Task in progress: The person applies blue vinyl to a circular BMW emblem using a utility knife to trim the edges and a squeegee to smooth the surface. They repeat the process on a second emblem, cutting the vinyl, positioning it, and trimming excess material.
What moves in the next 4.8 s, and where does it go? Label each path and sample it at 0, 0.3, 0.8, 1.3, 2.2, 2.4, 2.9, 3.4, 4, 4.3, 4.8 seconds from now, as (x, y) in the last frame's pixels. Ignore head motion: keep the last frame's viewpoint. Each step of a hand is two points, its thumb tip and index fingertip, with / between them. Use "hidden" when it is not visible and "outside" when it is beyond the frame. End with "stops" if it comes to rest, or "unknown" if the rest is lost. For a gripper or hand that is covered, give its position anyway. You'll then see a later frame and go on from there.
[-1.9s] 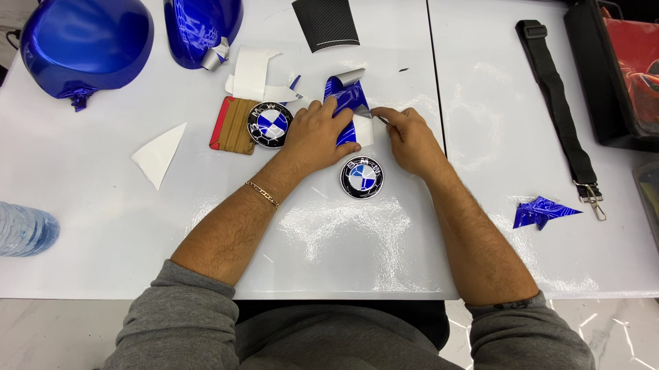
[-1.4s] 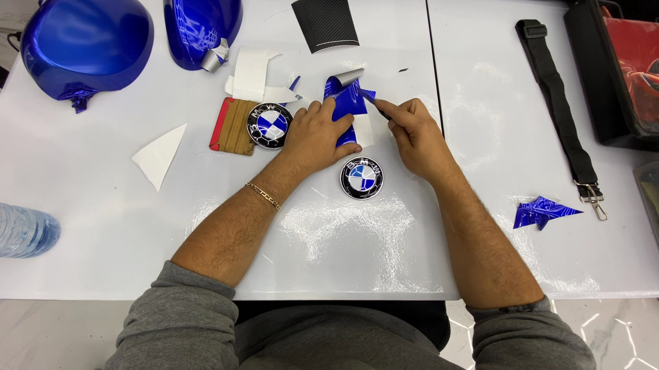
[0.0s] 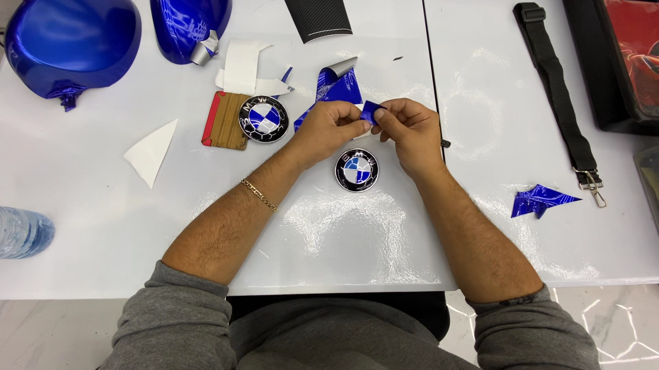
round BMW emblem: (356, 170) (358, 170) (354, 136) (383, 90) (344, 59) stops
small square piece of blue vinyl: (371, 112) (396, 100) (386, 85) (446, 61) (371, 102) (370, 100) (368, 95) stops
left hand: (365, 125)/(365, 125) (358, 175)/(351, 142) (357, 118)/(360, 118) (372, 88)/(373, 92) (342, 44)/(343, 52) (345, 44)/(346, 55) (341, 37)/(343, 55) (341, 41)/(346, 52) (341, 42)/(343, 53) (342, 45)/(344, 58) (347, 50)/(345, 58)
right hand: (376, 112)/(378, 109) (398, 102)/(402, 101) (374, 123)/(392, 89) (412, 97)/(453, 71) (371, 91)/(383, 93) (373, 88)/(386, 96) (371, 84)/(382, 93) (369, 86)/(385, 96) (369, 85)/(385, 92) stops

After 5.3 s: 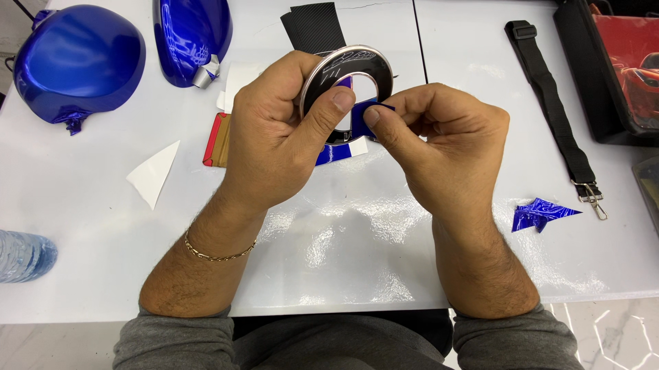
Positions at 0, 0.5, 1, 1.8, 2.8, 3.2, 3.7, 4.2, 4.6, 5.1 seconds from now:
round BMW emblem: (347, 95) (347, 96) (350, 99) (337, 99) (352, 103) (359, 106) (361, 108) (350, 94) (351, 96) (356, 97)
small square piece of blue vinyl: (369, 118) (369, 119) (369, 121) (358, 127) (370, 128) (373, 133) (372, 132) (370, 118) (373, 119) (377, 118)
left hand: (346, 89)/(343, 91) (347, 92)/(344, 93) (350, 93)/(347, 98) (333, 82)/(338, 93) (352, 87)/(357, 89) (358, 94)/(362, 93) (363, 98)/(363, 103) (346, 75)/(349, 90) (347, 80)/(353, 89) (353, 80)/(353, 94)
right hand: (369, 109)/(382, 119) (370, 108)/(384, 121) (368, 108)/(392, 131) (367, 110)/(376, 131) (377, 114)/(408, 132) (377, 121)/(414, 132) (370, 127)/(374, 118) (383, 101)/(392, 118) (363, 107)/(383, 121) (346, 126)/(358, 99)

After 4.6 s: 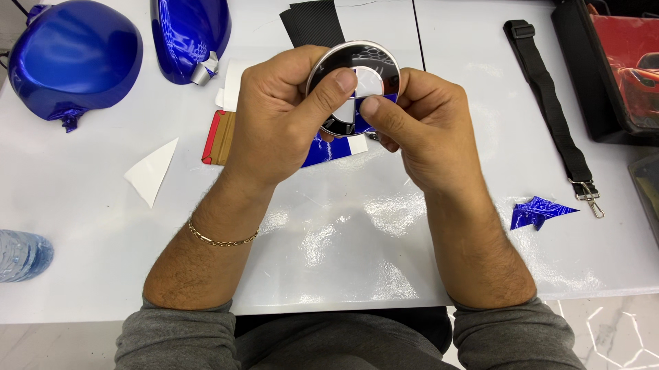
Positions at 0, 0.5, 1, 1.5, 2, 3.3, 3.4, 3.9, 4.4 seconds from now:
left hand: (350, 73)/(355, 83) (355, 73)/(355, 88) (345, 64)/(344, 81) (343, 64)/(342, 81) (349, 65)/(348, 82) (348, 71)/(335, 104) (351, 77)/(344, 104) (354, 76)/(335, 110) (347, 71)/(335, 102)
right hand: (364, 101)/(384, 115) (347, 120)/(359, 94) (369, 102)/(376, 111) (355, 126)/(376, 104) (361, 113)/(377, 107) (350, 119)/(383, 118) (350, 109)/(380, 119) (355, 109)/(378, 117) (367, 102)/(395, 127)

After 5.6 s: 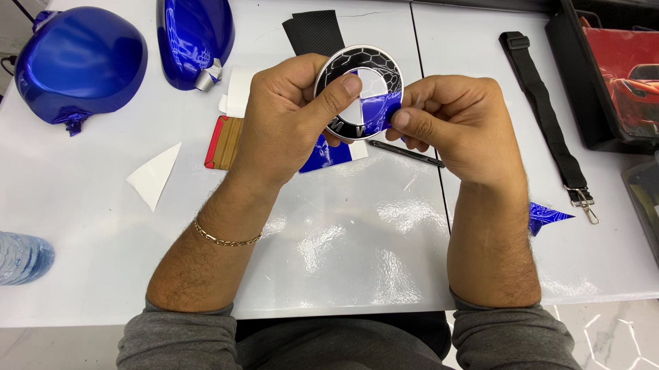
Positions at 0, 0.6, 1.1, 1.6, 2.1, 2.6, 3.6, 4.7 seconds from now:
round BMW emblem: (358, 94) (350, 81) (336, 78) (341, 87) (344, 94) (327, 127) stops
black and red utility knife: (407, 153) (407, 153) (404, 153) (426, 127) hidden (398, 231) (390, 235) (390, 232)
small square piece of blue vinyl: (381, 113) (375, 96) (367, 75) (376, 84) (379, 102) (368, 138) (361, 134) (361, 135)
left hand: (356, 77)/(352, 94) (349, 70)/(347, 77) (337, 70)/(328, 55) (337, 88)/(340, 55) (341, 96)/(345, 63) (316, 134)/(331, 83) stops
right hand: (394, 116)/(394, 113) (455, 121)/(449, 116) (410, 145)/(413, 132) (429, 128)/(426, 124) (538, 184)/(509, 161) (421, 231)/(426, 208) (398, 240)/(402, 206) (395, 237)/(398, 199)

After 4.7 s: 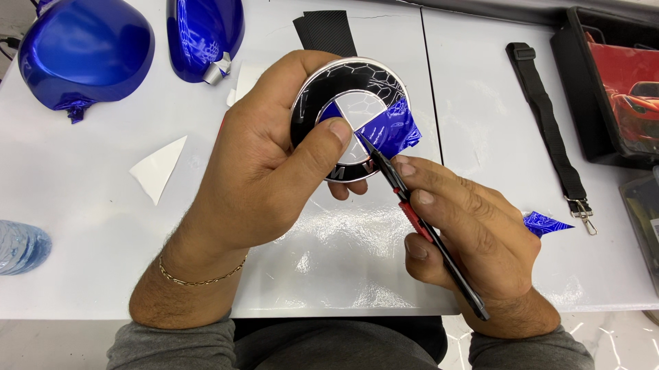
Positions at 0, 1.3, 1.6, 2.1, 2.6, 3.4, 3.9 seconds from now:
round BMW emblem: (350, 120) (347, 115) (345, 114) (346, 113) (348, 115) (350, 101) (357, 100)
black and red utility knife: (424, 226) (425, 220) (425, 219) (427, 221) (428, 222) (428, 203) (426, 194)
small square piece of blue vinyl: (389, 131) (384, 124) (383, 123) (384, 122) (385, 123) (384, 108) (385, 108)
left hand: (346, 122)/(359, 80) (344, 115)/(357, 78) (344, 116)/(356, 78) (344, 112)/(357, 78) (347, 113)/(359, 81) (349, 97)/(361, 73) (355, 93)/(362, 74)
right hand: (414, 235)/(418, 197) (413, 220)/(411, 190) (415, 221)/(415, 190) (419, 220)/(412, 189) (418, 221)/(418, 193) (422, 202)/(419, 179) (418, 185)/(413, 168)

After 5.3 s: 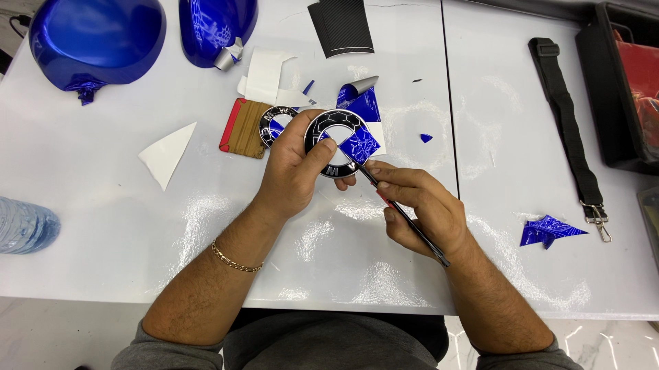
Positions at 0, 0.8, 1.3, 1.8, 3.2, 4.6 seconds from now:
black and red utility knife: (403, 214) (406, 217) (408, 217) (426, 210) (458, 203) (442, 163)
small square piece of blue vinyl: (359, 145) (361, 147) (361, 145) (360, 140) (346, 133) (366, 134)
left hand: (332, 144)/(345, 121) (331, 145)/(343, 123) (331, 145)/(344, 123) (336, 153)/(339, 125) (328, 148)/(325, 124) (335, 165)/(347, 122)
right hand: (384, 203)/(377, 186) (389, 206)/(382, 191) (391, 207)/(381, 189) (452, 234)/(412, 189) (488, 244)/(446, 182) (434, 147)/(420, 128)

